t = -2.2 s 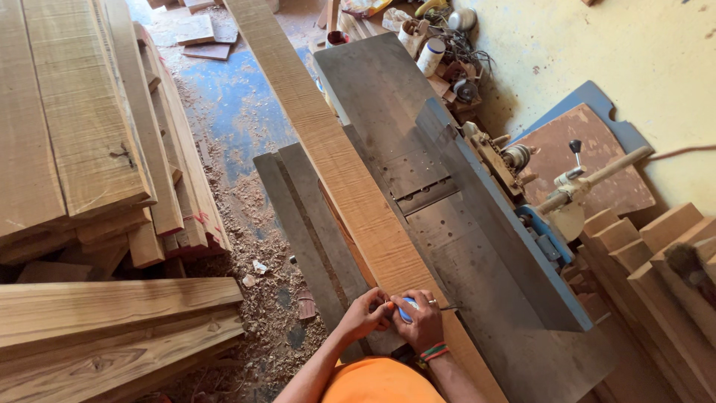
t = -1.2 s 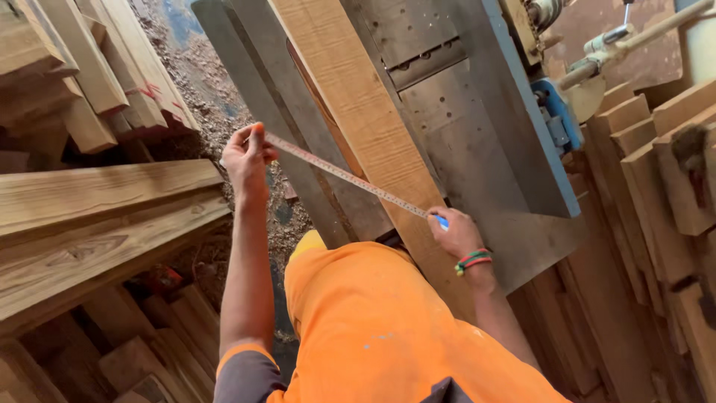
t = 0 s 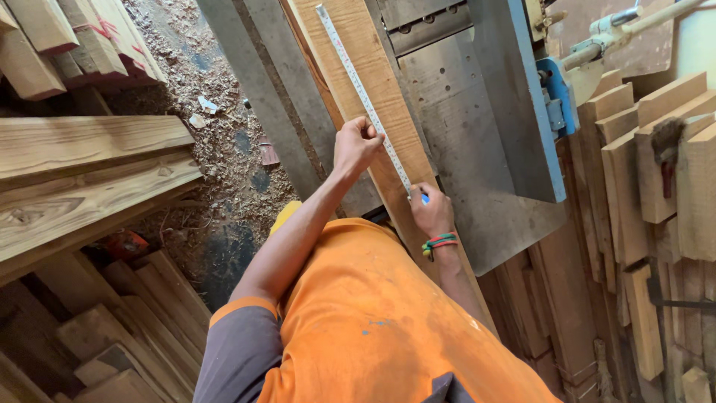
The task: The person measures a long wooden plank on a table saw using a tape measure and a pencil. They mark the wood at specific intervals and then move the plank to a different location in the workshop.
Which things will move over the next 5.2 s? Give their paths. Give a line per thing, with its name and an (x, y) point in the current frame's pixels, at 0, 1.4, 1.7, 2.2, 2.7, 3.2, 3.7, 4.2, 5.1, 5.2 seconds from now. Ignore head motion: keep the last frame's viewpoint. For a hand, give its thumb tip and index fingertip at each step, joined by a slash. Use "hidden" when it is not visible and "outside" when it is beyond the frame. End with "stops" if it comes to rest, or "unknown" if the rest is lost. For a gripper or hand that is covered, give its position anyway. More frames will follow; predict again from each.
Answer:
blue and white tape measure: (423, 198) (441, 208) (433, 197) (446, 261) (439, 245) (426, 215) (425, 213) (425, 210) stops
left hand: (382, 134)/(371, 139) (394, 134)/(378, 143) (394, 135)/(381, 143) (367, 83)/(350, 99) (381, 142)/(376, 129) (377, 148)/(379, 135) (375, 147)/(377, 133) stops
right hand: (414, 185)/(413, 188) (434, 197)/(432, 199) (425, 189)/(424, 190) (436, 254)/(435, 257) (432, 234)/(434, 234) (421, 203)/(417, 204) (418, 201)/(416, 202) (418, 199)/(416, 201) stops

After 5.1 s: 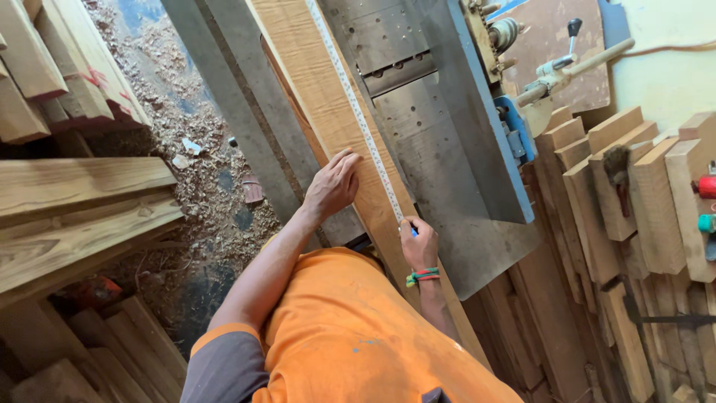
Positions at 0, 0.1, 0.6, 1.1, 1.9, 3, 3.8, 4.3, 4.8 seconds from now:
blue and white tape measure: (412, 231) (413, 227) (413, 227) (412, 226) (412, 224) (403, 226) (404, 223) (408, 220) (418, 193)
right hand: (404, 221)/(403, 222) (405, 218)/(404, 220) (406, 217)/(404, 220) (405, 217)/(403, 218) (404, 214)/(402, 217) (395, 216)/(395, 218) (395, 214)/(396, 215) (400, 212)/(400, 212) (416, 185)/(417, 177)

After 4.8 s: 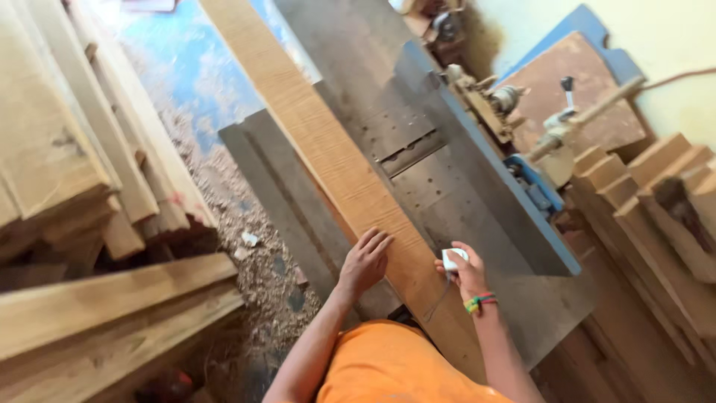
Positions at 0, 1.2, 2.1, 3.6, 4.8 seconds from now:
blue and white tape measure: (454, 259) (426, 269) (427, 276) (384, 268) (248, 45)
left hand: (383, 246)/(391, 232) (391, 249)/(389, 236) (382, 285)/(378, 262) (220, 227)/(223, 223) (206, 15)/(213, 20)
right hand: (450, 252)/(451, 243) (413, 278)/(437, 257) (413, 287)/(435, 264) (378, 267)/(386, 245) (239, 35)/(256, 43)

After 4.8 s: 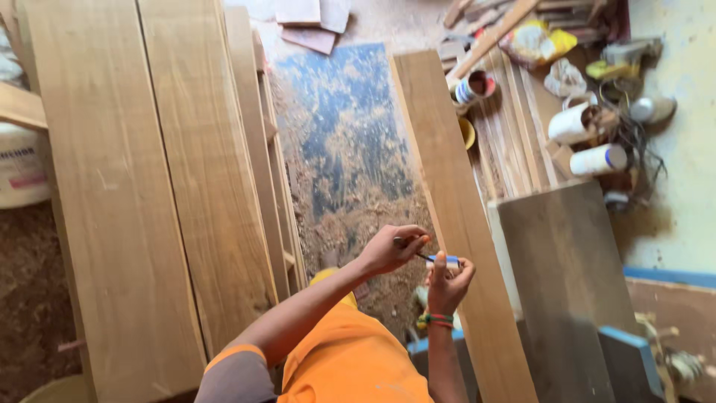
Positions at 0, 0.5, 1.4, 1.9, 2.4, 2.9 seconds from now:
blue and white tape measure: (445, 263) (463, 209) (412, 124) (442, 79) (476, 37) (500, 78)
dark pencil: (416, 251) (433, 187) (465, 66) (481, 45) (514, 33) hidden
left hand: (425, 241)/(427, 239) (416, 174)/(425, 170) (469, 68)/(475, 73) (487, 42)/(483, 54) (520, 34)/(515, 44) (553, 46)/(552, 54)
right hand: (443, 253)/(452, 255) (463, 197)/(462, 205) (424, 118)/(414, 120) (446, 66)/(442, 65) (487, 35)/(482, 31) (513, 77)/(506, 80)

